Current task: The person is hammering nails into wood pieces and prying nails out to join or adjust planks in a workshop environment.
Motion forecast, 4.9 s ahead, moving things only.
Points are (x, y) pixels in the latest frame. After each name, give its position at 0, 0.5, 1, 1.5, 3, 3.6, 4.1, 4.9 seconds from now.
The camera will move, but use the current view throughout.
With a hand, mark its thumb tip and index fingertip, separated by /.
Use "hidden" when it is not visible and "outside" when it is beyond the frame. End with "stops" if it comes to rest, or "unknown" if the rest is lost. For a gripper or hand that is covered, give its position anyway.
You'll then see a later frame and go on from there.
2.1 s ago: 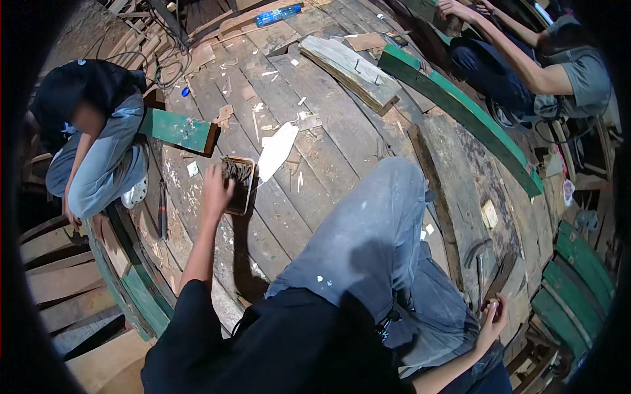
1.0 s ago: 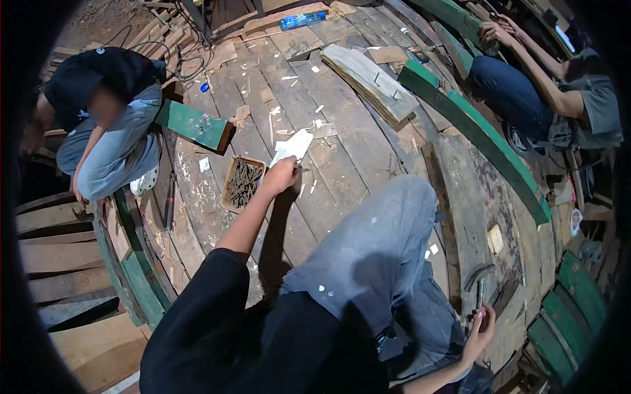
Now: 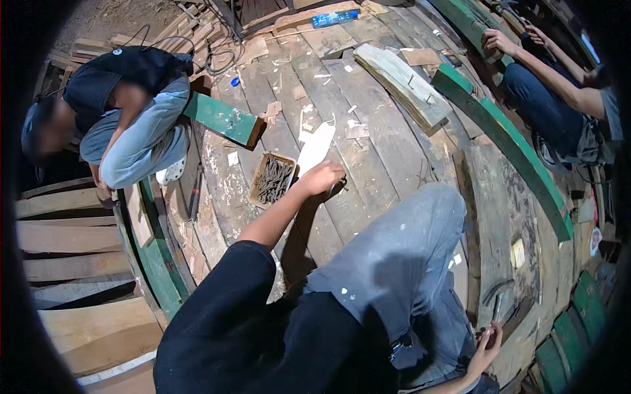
claw hammer: (496, 310) (496, 310) (496, 310) (490, 312) (525, 281) (508, 287) (495, 280) (495, 272)
bunch of bent nails: (341, 181) (354, 166) (494, 221) (491, 211) hidden hidden hidden hidden
long rusty nail: hidden hidden hidden hidden (494, 248) (500, 239) (497, 241) (494, 234)
left hand: (336, 180)/(340, 176) (345, 169)/(351, 166) (487, 209)/(489, 213) (487, 204)/(502, 203) (490, 235)/(494, 233) (492, 235)/(498, 231) (493, 235)/(496, 232) (490, 228)/(492, 224)
right hand: (489, 330)/(491, 325) (495, 321)/(500, 312) (505, 318)/(509, 315) (486, 325)/(493, 321) (515, 299)/(507, 304) (502, 292)/(493, 298) (491, 286)/(481, 287) (491, 280)/(487, 280)

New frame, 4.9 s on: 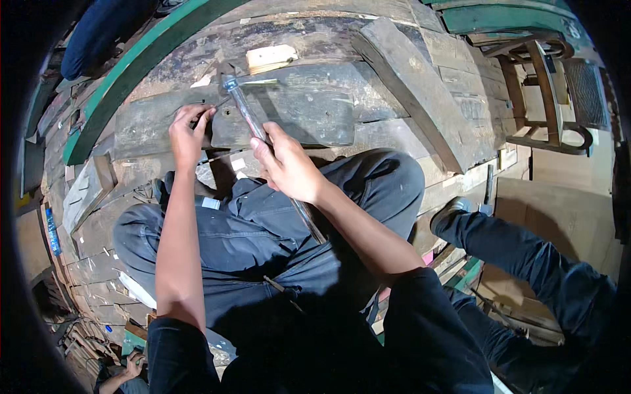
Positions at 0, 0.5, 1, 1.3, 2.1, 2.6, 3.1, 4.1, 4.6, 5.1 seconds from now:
claw hammer: (252, 123) (378, 42) (442, 116) (410, 83) (125, 315) (150, 287) (149, 292) (142, 311) (134, 303) (143, 302)
weathered grey plank with holes: (242, 116) (242, 116) (242, 116) (242, 116) (242, 116) (242, 116) (242, 116) (211, 115) outside (494, 201)
bunch of bent nails: hidden hidden hidden (164, 121) (182, 121) (111, 292) hidden hidden hidden hidden
long rusty nail: (221, 103) (232, 97) (222, 98) hidden hidden hidden hidden hidden hidden hidden
left hand: (209, 112)/(206, 107) (219, 108)/(217, 102) (207, 109)/(206, 105) (195, 91)/(226, 97) (97, 299)/(107, 306) (108, 280)/(121, 247) (96, 273)/(111, 287) (102, 296)/(115, 306) (91, 290)/(91, 280) (74, 268)/(81, 271)
right hand: (251, 142)/(258, 141) (374, 75)/(365, 66) (436, 127)/(429, 136) (413, 104)/(403, 102) (201, 116)/(190, 113) (138, 285)/(124, 274) (287, 104)/(295, 78) (166, 156)/(137, 100) unknown

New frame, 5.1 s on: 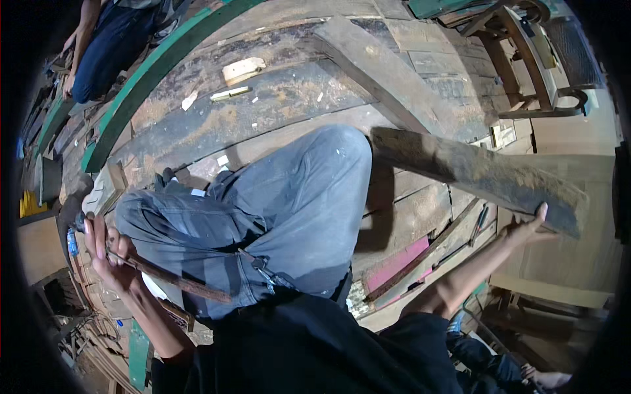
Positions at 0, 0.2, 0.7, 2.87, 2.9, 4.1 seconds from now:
claw hammer: (133, 262) (142, 261) (146, 260) (141, 233) (142, 236) (124, 302)
weathered grey plank with holes: (478, 172) (494, 214) (495, 195) (449, 172) stops
smooth brown plank: (380, 79) (380, 79) (380, 79) (380, 79) (377, 76) (245, 130)
left hand: (85, 227)/(89, 228) (88, 225)/(93, 227) (100, 225)/(108, 233) (110, 210)/(112, 196) (110, 216)/(112, 200) (92, 291)/(93, 269)
right hand: (541, 201)/(557, 233) (545, 216)/(570, 252) (546, 169)/(571, 196) (386, 56)/(397, 36) (358, 54)/(369, 26) (222, 159)/(196, 115)

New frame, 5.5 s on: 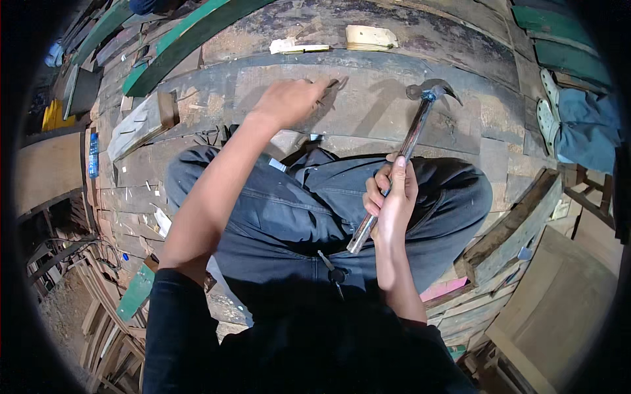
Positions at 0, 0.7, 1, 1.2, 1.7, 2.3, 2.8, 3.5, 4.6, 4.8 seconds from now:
claw hammer: (406, 153) (481, 213) (490, 315) (477, 311) (553, 340) (433, 167) (408, 155) (404, 156) (454, 145) (441, 132)
bunch of bent nails: (330, 87) hidden hidden hidden (289, 90) stops
long rusty nail: hidden hidden hidden hidden (390, 66) (388, 100) (384, 97) (384, 95) (410, 90) hidden
left hand: (313, 99)/(318, 86) (324, 93)/(329, 86) (335, 91)/(335, 79) (325, 93)/(326, 84) (377, 72)/(377, 55) (375, 98)/(375, 91) (373, 101)/(373, 95) (373, 97)/(374, 91) (393, 92)/(388, 84) (397, 79)/(387, 71)
right hand: (405, 157)/(388, 159) (478, 234)/(462, 216) (461, 337)/(464, 318) (457, 329)/(461, 313) (553, 344)/(558, 325) (430, 188)/(412, 186) (401, 178)/(391, 181) (395, 177)/(389, 184) (419, 184)/(434, 165) (440, 152)/(437, 145)

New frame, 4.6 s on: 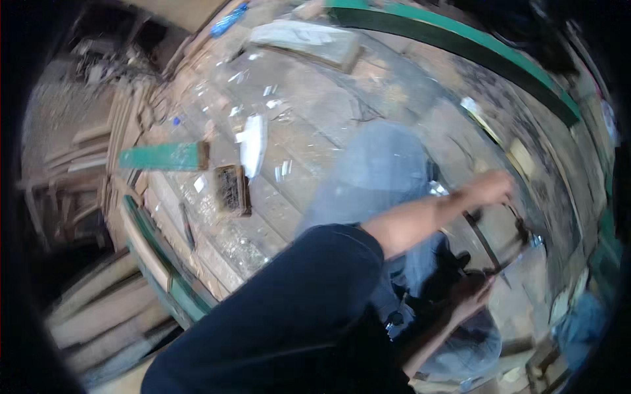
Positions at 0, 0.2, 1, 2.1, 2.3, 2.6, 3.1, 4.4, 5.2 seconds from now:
claw hammer: (508, 264) (507, 249) (503, 254) (493, 265) (492, 271) (485, 267) (484, 266) (486, 267) (478, 265)
long curved green beam: (463, 49) (463, 49) (463, 49) (463, 49) (463, 49) (463, 49) (463, 49) (463, 49) (479, 46)
long rusty nail: (511, 207) hidden hidden (483, 304) (514, 221) (490, 203) (489, 203) hidden hidden
left hand: (501, 199)/(501, 191) (525, 204)/(523, 195) (368, 328)/(376, 318) (475, 305)/(483, 299) (507, 215)/(511, 207) (482, 200)/(486, 195) (483, 201)/(485, 195) (388, 34)/(379, 27) (403, 28)/outside
right hand: (467, 272)/(486, 267) (498, 262)/(495, 255) (491, 249)/(483, 248) (472, 269)/(471, 263) (483, 276)/(476, 269) (476, 276)/(473, 263) (476, 273)/(472, 265) (480, 276)/(476, 263) (466, 270)/(462, 266)

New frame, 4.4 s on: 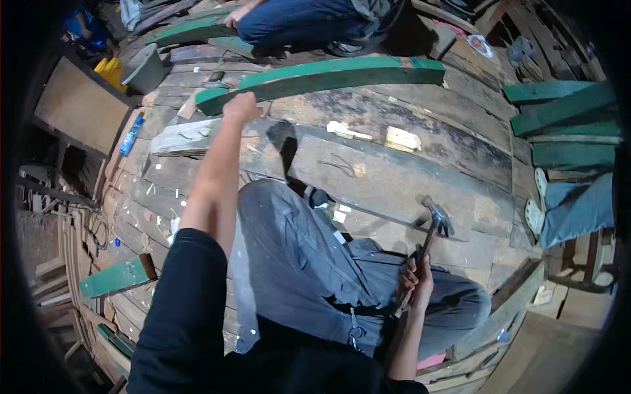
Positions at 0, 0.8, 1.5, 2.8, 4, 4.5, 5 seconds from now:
long curved green beam: (320, 75) (328, 82) (299, 68) (208, 225) (240, 196) stops
left hand: (258, 106)/(251, 103) (272, 93)/(274, 64) (269, 65)/(271, 29) (184, 298)/(160, 275) (220, 318)/(198, 296) (225, 316)/(201, 294) (199, 293)/(199, 286)
right hand: (426, 256)/(415, 249) (407, 259)/(401, 259) (414, 257)/(409, 259) (422, 250)/(415, 250) (406, 252)/(404, 257) (405, 249)/(404, 252) (413, 252)/(409, 255)

